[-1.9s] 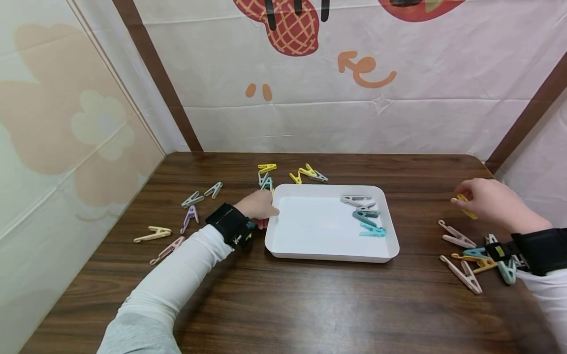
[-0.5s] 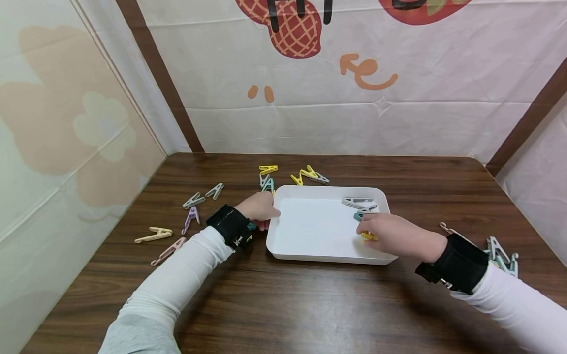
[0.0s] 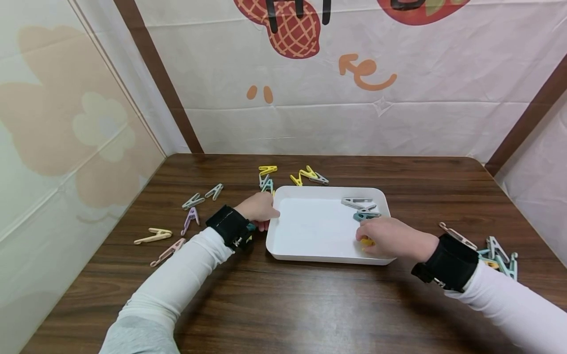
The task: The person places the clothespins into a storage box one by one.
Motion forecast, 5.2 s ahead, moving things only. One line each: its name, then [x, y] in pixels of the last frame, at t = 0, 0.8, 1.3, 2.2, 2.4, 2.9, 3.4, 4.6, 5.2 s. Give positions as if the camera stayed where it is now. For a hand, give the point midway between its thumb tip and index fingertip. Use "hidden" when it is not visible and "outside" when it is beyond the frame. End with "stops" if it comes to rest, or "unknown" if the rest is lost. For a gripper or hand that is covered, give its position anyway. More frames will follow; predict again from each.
pale pink clothespin: [459, 237] [459, 237] [459, 237] [459, 237] [459, 237] [452, 232] [449, 230] [375, 236] [366, 245]
right hand: [356, 245] [353, 243] [361, 228] [432, 210] [436, 224] [437, 240] [434, 237] [361, 243] [356, 252]

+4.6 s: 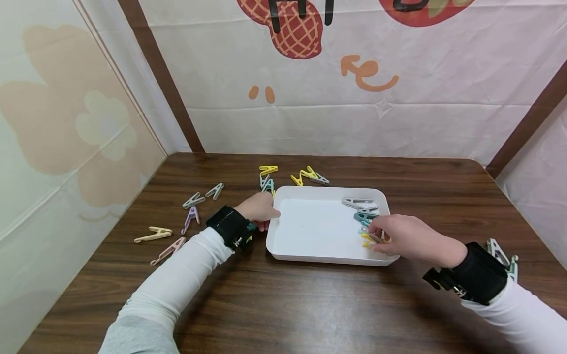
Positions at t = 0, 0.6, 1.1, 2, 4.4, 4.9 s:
pale pink clothespin: [376, 237] [367, 246] [366, 248] [373, 250] stops
right hand: [361, 244] [356, 253] [355, 254] [371, 236] unknown

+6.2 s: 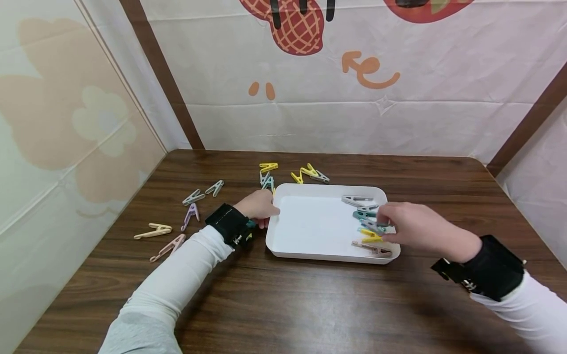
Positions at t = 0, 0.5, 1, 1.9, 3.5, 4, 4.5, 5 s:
gray clothespin: [373, 225] [348, 240] [352, 241] stops
mint green clothespin: [508, 271] [508, 271] [508, 271] hidden hidden hidden hidden [412, 208]
right hand: [370, 233] [347, 243] [351, 243] [407, 219] unknown

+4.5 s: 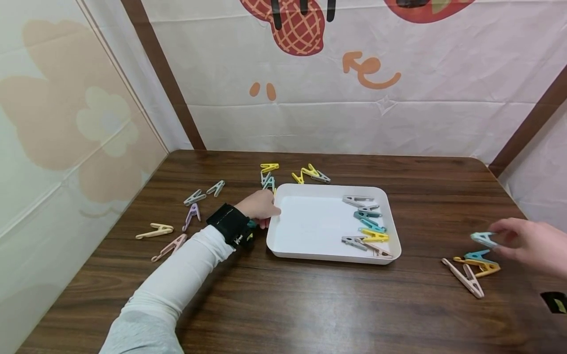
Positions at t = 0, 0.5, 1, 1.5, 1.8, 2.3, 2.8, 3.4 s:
mint green clothespin: hidden [412, 208] [366, 202] [343, 208] [343, 212] [346, 213] stops

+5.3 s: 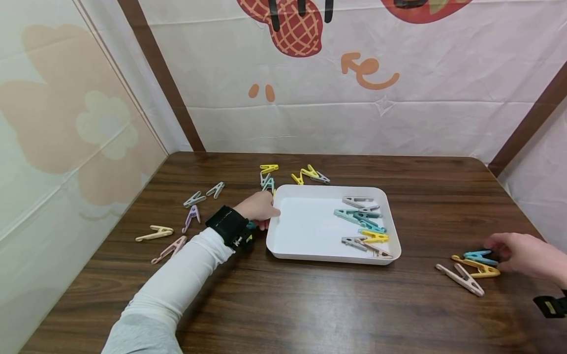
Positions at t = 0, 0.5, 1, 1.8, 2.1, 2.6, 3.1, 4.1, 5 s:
light blue clothespin: hidden [477, 256] [452, 238] [409, 208] [381, 199] [354, 198] [335, 199] stops

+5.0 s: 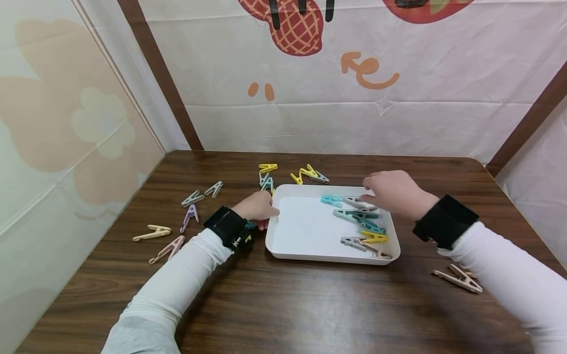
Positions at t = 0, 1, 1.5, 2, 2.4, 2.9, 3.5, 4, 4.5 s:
orange clothespin: [474, 268] [474, 268] [474, 268] [466, 261] [463, 254] [436, 220] [367, 206] [339, 221] [341, 224]
right hand: [354, 198] [435, 235] unknown

